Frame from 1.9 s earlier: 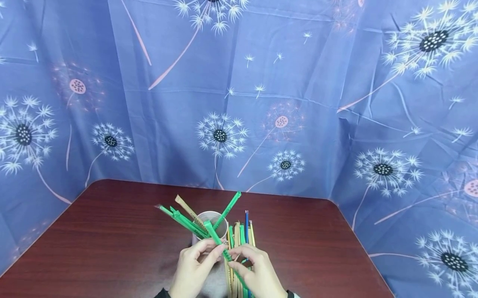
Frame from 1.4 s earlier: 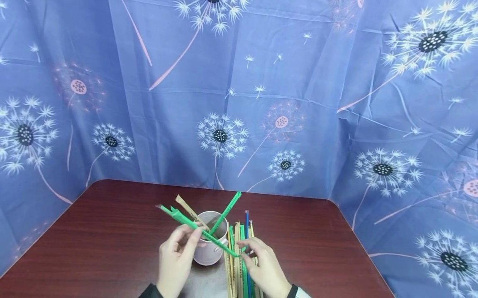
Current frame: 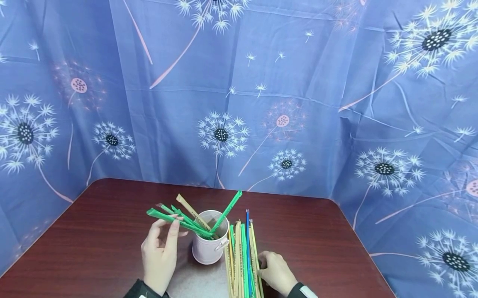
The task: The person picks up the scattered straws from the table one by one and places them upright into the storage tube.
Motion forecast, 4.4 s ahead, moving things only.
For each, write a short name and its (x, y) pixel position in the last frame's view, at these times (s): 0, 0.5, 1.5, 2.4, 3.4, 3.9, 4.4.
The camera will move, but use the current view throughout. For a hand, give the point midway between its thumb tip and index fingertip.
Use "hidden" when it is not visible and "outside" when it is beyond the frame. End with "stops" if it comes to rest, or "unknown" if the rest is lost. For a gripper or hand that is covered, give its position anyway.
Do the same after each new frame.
green wrapped straw: (181, 224) (190, 227) (197, 230) (192, 227) hidden hidden hidden
yellow straw in clear wrapper: (255, 257) (256, 257) (257, 252) (233, 246) (222, 248) (202, 234) (184, 222)
left hand: (178, 220) (192, 229) (200, 236) (220, 237) (220, 237) (195, 220) (169, 210)
right hand: (259, 264) (261, 265) (263, 265) (243, 262) (237, 268) (239, 266) (253, 266)

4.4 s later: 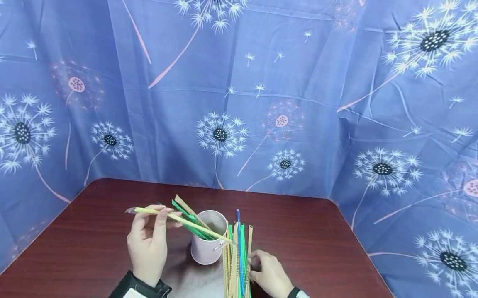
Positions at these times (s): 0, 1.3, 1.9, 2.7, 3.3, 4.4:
yellow straw in clear wrapper: (183, 222) (198, 235) (194, 232) (191, 230) (191, 230) hidden
brown paper-wrapped straw: (249, 258) (251, 265) (253, 263) (238, 244) (218, 250) (198, 227)
green wrapped straw: hidden (243, 259) (243, 259) (240, 256) (225, 265) (230, 261)
left hand: (168, 210) (200, 236) (196, 233) (203, 236) (214, 241) (196, 227)
right hand: (251, 266) (255, 279) (257, 273) (244, 258) (231, 267) (234, 270)

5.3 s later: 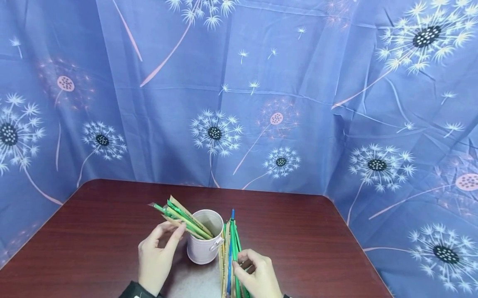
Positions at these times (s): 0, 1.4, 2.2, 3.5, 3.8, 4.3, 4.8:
green wrapped straw: (235, 257) (219, 253) (193, 231) hidden (192, 232) hidden hidden
blue straw in clear wrapper: (231, 251) (231, 251) (231, 251) (231, 244) (235, 234) (234, 230) (208, 234)
right hand: (236, 263) (227, 262) (227, 269) (242, 265) (243, 260) (240, 257) (231, 264)

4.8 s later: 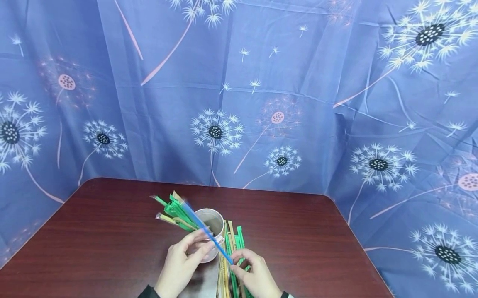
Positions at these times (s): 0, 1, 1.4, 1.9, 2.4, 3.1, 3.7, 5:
blue straw in clear wrapper: (208, 233) (184, 230) (159, 225) (173, 227) (182, 229) (184, 224) (178, 225) (178, 225)
green wrapped straw: hidden hidden (243, 256) (243, 256) (243, 256) (244, 260) (243, 256) (214, 247)
left hand: (214, 235) (186, 228) (163, 223) (181, 227) (194, 231) (191, 230) (205, 248) (213, 238)
right hand: (232, 263) (239, 264) (243, 272) (245, 273) (247, 273) (249, 271) (245, 267) (229, 264)

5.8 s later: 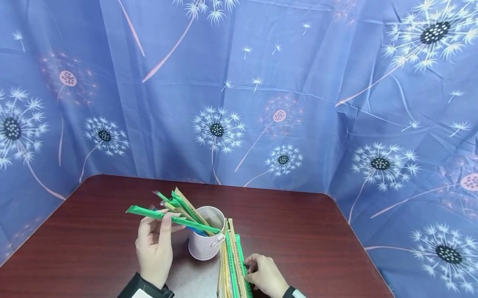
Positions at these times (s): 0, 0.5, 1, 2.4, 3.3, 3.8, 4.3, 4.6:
green wrapped straw: (173, 219) (170, 221) (191, 229) (192, 226) (190, 225) hidden hidden hidden
green wrapped straw: (243, 265) (243, 265) (244, 266) (242, 251) (218, 253) (189, 226) (167, 219) (175, 223)
left hand: (170, 216) (169, 218) (195, 229) (203, 236) (220, 241) (186, 218) (167, 215) (175, 219)
right hand: (247, 272) (249, 275) (250, 278) (246, 260) (224, 262) (228, 270) unknown

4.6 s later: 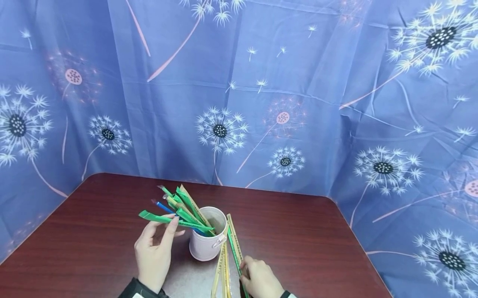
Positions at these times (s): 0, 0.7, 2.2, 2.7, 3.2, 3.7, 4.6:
green wrapped straw: (177, 223) (192, 229) (193, 227) hidden hidden hidden hidden
brown paper-wrapped straw: (237, 248) (243, 254) (225, 249) (214, 243) (187, 222) (178, 219) (195, 229)
left hand: (177, 219) (200, 232) (221, 239) (211, 231) (184, 216) (175, 215) (201, 233)

